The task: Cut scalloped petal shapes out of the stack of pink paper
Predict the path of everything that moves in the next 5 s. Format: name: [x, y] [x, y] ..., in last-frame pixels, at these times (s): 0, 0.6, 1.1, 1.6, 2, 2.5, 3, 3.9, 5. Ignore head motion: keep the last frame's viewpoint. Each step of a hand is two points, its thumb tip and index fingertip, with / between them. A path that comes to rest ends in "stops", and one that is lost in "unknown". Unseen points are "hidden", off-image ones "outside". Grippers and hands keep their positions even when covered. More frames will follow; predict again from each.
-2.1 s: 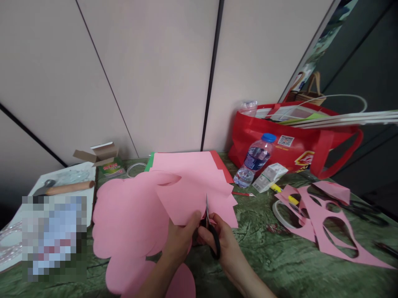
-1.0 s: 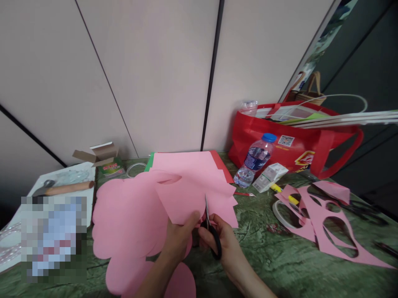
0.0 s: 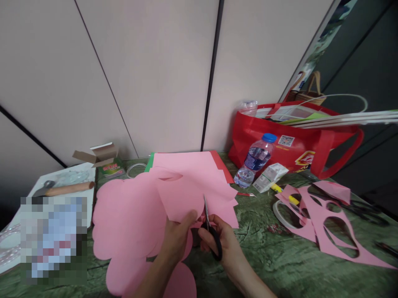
black-handled scissors: [208, 227] [208, 227] [208, 227] [208, 227] [208, 227] [201, 234] [203, 240] [198, 236] [200, 233]
pink paper sheet: [195, 195] [195, 195] [197, 195] [197, 194] [198, 192] [197, 197] [201, 204] [201, 203] [208, 204]
left hand: [199, 211]/[197, 211] [199, 210]/[196, 209] [197, 210]/[196, 210] [195, 210]/[192, 211] [192, 203]/[193, 204] [185, 200]/[185, 210] [181, 206]/[178, 209] [184, 199]/[181, 199] [189, 206]/[187, 212]
right hand: [196, 228]/[201, 226] [196, 229]/[200, 227] [196, 227]/[200, 227] [195, 227]/[200, 227] [195, 229]/[198, 230] [192, 234]/[192, 234] [203, 250]/[189, 240] [198, 238]/[192, 241] [196, 232]/[190, 234]

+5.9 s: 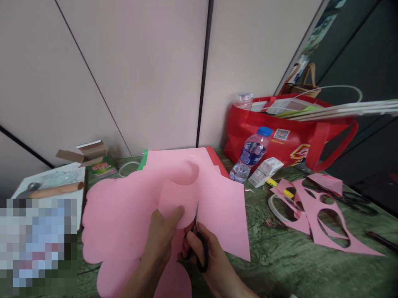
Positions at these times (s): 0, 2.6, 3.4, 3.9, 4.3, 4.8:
pink paper sheet: [203, 202] hidden hidden [195, 188] [191, 195] [191, 194]
right hand: [189, 230]/[186, 240] [188, 232]/[186, 244] [187, 234]/[185, 242] [185, 236]/[186, 237] [187, 233]/[187, 229] [186, 235]/[187, 232]

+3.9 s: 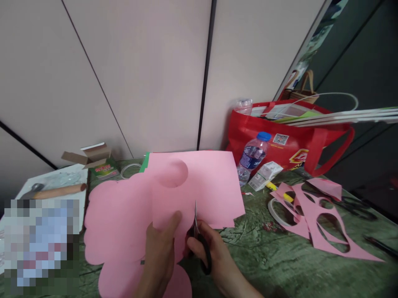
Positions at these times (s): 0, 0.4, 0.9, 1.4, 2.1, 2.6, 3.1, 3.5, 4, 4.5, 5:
black-handled scissors: [196, 233] [198, 232] [200, 230] [200, 231] [200, 232] [199, 234] [199, 234] [198, 235] [200, 247] [199, 239] [200, 239]
pink paper sheet: [197, 190] [192, 198] [193, 196] [193, 197] [193, 197] [193, 198] [193, 199] [192, 197] [201, 203] [199, 199] [199, 198]
left hand: [183, 212]/[182, 216] [182, 216]/[181, 216] [180, 211]/[182, 211] [181, 214]/[180, 210] [179, 216]/[181, 211] [178, 210]/[178, 211] [177, 209]/[178, 208] [175, 207]/[178, 208] [182, 208]/[180, 210] [184, 209]/[185, 231] [185, 209]/[185, 231]
right hand: [187, 238]/[187, 239] [189, 235]/[188, 231] [188, 237]/[188, 234] [186, 243]/[189, 237] [187, 241]/[191, 239] [187, 241]/[189, 239] [186, 243]/[190, 239] [184, 246]/[190, 240] [182, 253]/[189, 245] [186, 241]/[191, 245] [187, 245]/[189, 244]

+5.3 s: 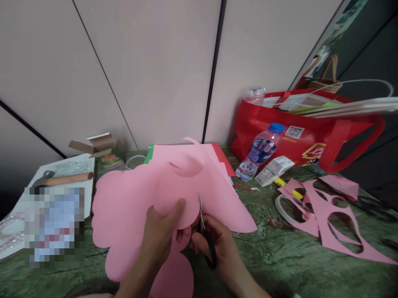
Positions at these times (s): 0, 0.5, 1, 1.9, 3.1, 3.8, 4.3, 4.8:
black-handled scissors: [203, 230] [203, 230] [202, 229] [201, 230] [201, 231] [207, 242] [200, 231] [204, 225]
pink paper sheet: [202, 190] [201, 190] [200, 190] [199, 191] [198, 192] [216, 203] [210, 208] [212, 197]
left hand: [187, 200]/[188, 224] [186, 199]/[186, 222] [185, 199]/[185, 223] [182, 199]/[182, 223] [181, 198]/[175, 218] [184, 200]/[185, 215] [188, 202]/[189, 212] [192, 206]/[190, 212]
right hand: [189, 234]/[191, 236] [188, 235]/[192, 233] [188, 234]/[192, 234] [187, 235]/[192, 235] [187, 236]/[191, 236] [190, 243]/[194, 236] [189, 231]/[190, 232] [194, 226]/[195, 234]

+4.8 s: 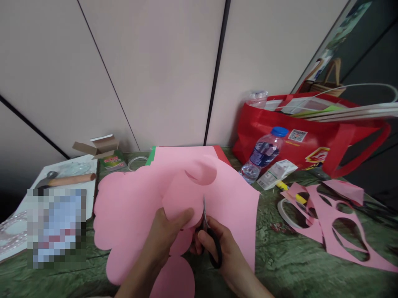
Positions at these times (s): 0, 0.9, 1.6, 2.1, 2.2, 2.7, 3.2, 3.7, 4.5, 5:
right hand: [197, 230]/[197, 238] [195, 231]/[197, 234] [195, 234]/[197, 233] [195, 233]/[197, 233] [195, 233]/[197, 234] [195, 232]/[198, 235] [194, 235]/[196, 233] [195, 234]/[196, 233] [193, 238]/[194, 231] [195, 238]/[191, 226]

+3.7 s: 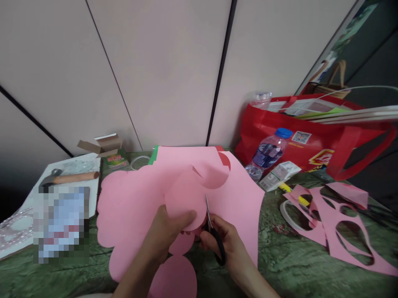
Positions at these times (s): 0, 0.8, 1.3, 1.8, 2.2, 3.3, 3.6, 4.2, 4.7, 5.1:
left hand: [196, 213]/[194, 218] [198, 212]/[193, 219] [198, 212]/[193, 221] [197, 212]/[193, 221] [195, 211]/[191, 221] [192, 211]/[189, 225] [193, 211]/[189, 225] [194, 212]/[190, 225] [194, 211]/[190, 225] [194, 210]/[189, 221]
right hand: [198, 233]/[199, 233] [197, 237]/[198, 230] [198, 237]/[194, 225] [197, 237]/[201, 233] stops

